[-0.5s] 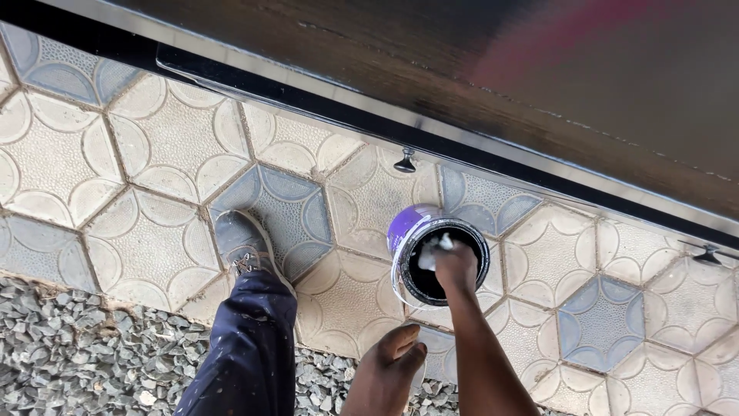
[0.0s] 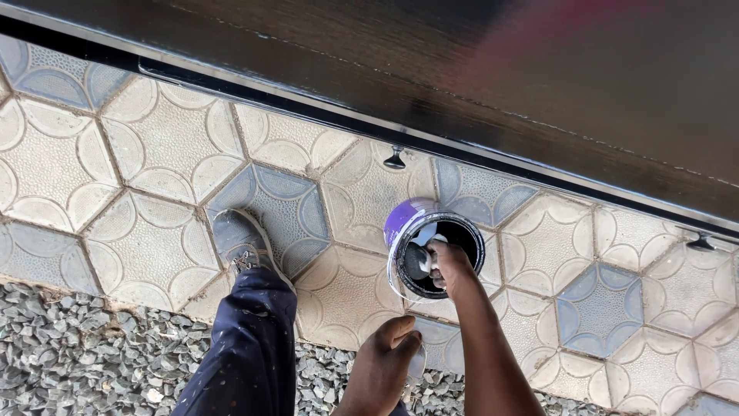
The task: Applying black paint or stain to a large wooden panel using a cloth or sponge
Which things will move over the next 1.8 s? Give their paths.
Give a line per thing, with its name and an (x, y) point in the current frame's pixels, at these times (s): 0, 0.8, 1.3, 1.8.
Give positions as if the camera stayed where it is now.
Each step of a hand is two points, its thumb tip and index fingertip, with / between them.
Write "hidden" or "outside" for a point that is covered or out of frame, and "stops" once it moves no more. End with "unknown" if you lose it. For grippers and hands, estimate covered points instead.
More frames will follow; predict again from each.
black-stained white sponge: (423, 255) (435, 265) (416, 258) (423, 266)
left hand: (416, 337)/(414, 318) (414, 328)/(415, 316) (407, 319)/(408, 309) (390, 301)/(392, 296)
right hand: (430, 244)/(425, 254) (444, 252)/(439, 266) (433, 266)/(428, 260) (442, 268)/(438, 262)

